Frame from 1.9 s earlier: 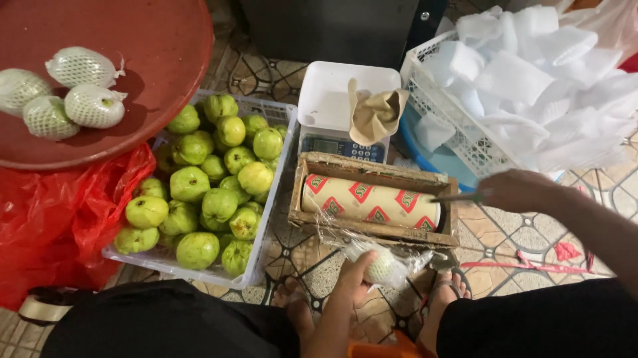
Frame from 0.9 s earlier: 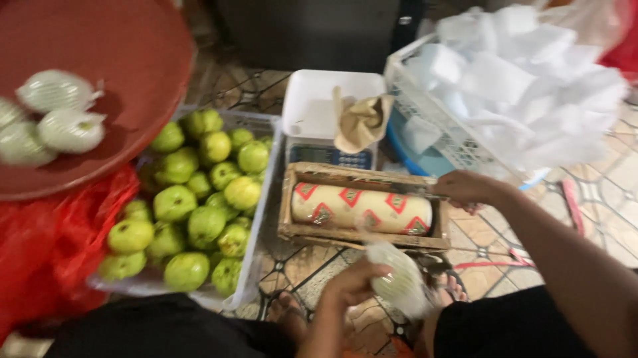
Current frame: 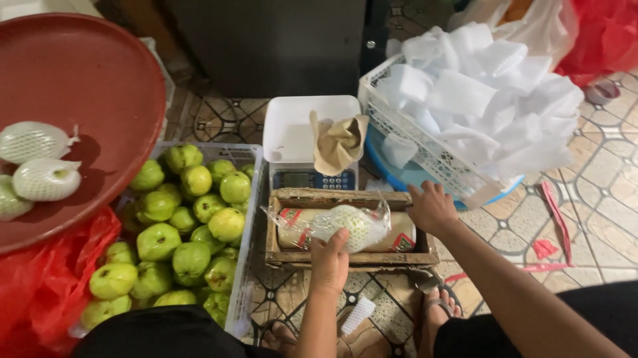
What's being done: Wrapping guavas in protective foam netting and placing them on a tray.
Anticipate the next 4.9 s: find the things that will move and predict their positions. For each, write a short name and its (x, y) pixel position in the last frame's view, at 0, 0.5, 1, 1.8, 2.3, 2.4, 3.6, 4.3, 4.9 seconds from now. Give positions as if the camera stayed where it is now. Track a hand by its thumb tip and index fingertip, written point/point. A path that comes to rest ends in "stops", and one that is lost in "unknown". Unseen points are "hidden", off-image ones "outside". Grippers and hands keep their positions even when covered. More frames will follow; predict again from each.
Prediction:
guava in foam net and cling film: (348, 228) (309, 205) (326, 206) (314, 231) (324, 228) (328, 238) (320, 255) (310, 254) (304, 238)
left hand: (345, 231)/(314, 248) (323, 202)/(296, 200) (274, 202)/(272, 194) (286, 210)/(290, 197) (284, 185)/(292, 181) (282, 195)/(300, 198) (290, 196)/(294, 198) (284, 190)/(295, 189) (274, 185)/(288, 179)
right hand: (413, 207)/(410, 194) (327, 209)/(306, 213) (319, 230)/(328, 183) (314, 263)/(306, 219) (333, 254)/(308, 220) (342, 251)/(308, 221) (346, 202)/(299, 209) (341, 198)/(313, 203) (330, 196)/(318, 186)

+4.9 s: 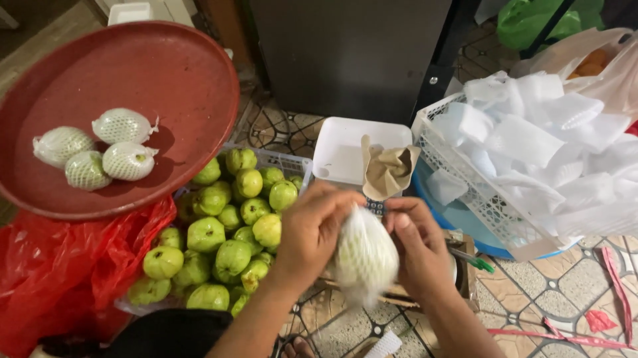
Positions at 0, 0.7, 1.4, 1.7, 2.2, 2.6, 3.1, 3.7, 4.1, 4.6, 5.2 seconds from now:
guava in foam net and cling film: (366, 257) (387, 284) (380, 273) (377, 280) (367, 226) (379, 220) (361, 222) (393, 205) (391, 211) (377, 229) (374, 226)
left hand: (351, 202)/(363, 199) (384, 236)/(390, 218) (379, 231)/(379, 214) (380, 232)/(379, 217) (346, 212)/(347, 198) (367, 221)/(368, 209) (361, 212)/(353, 212) (366, 236)/(382, 222) (366, 211)/(369, 203) (353, 202)/(360, 201) (321, 201)/(336, 180)
right hand: (396, 221)/(381, 209) (392, 226)/(376, 228) (403, 226)/(393, 236) (421, 269)/(353, 250) (348, 253)/(373, 200) (356, 243)/(386, 184) (355, 242)/(357, 204) (412, 201)/(392, 194) (416, 198)/(392, 198) (407, 211)/(368, 211) (358, 257)/(376, 201)

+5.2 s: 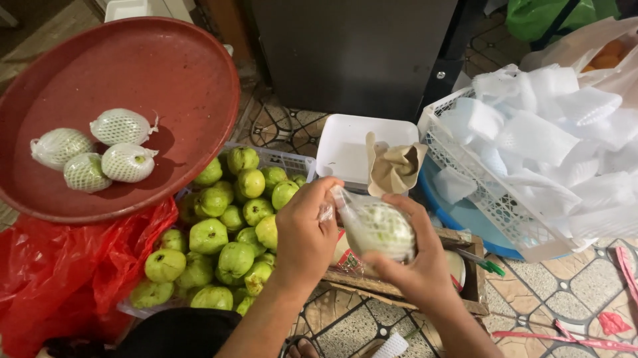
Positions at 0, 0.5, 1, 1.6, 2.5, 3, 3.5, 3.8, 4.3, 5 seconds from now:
guava in foam net and cling film: (381, 230) (376, 249) (379, 249) (372, 249) (367, 226) (361, 236) (394, 240) (399, 231) (381, 215) (376, 217)
left hand: (324, 203)/(340, 183) (333, 218)/(362, 203) (336, 215)/(343, 212) (340, 206)/(349, 197) (336, 202)/(340, 186) (351, 209)/(353, 191) (376, 193)/(378, 182) (376, 184)/(380, 174) (349, 189)/(351, 186) (354, 194)/(351, 198)
right hand: (364, 263)/(382, 203) (405, 241)/(360, 220) (396, 255)/(367, 216) (412, 229)/(345, 223) (391, 231)/(372, 206) (387, 212)/(347, 221) (418, 217)/(371, 224) (436, 222)/(386, 206) (379, 243)/(398, 190) (363, 246)/(395, 198)

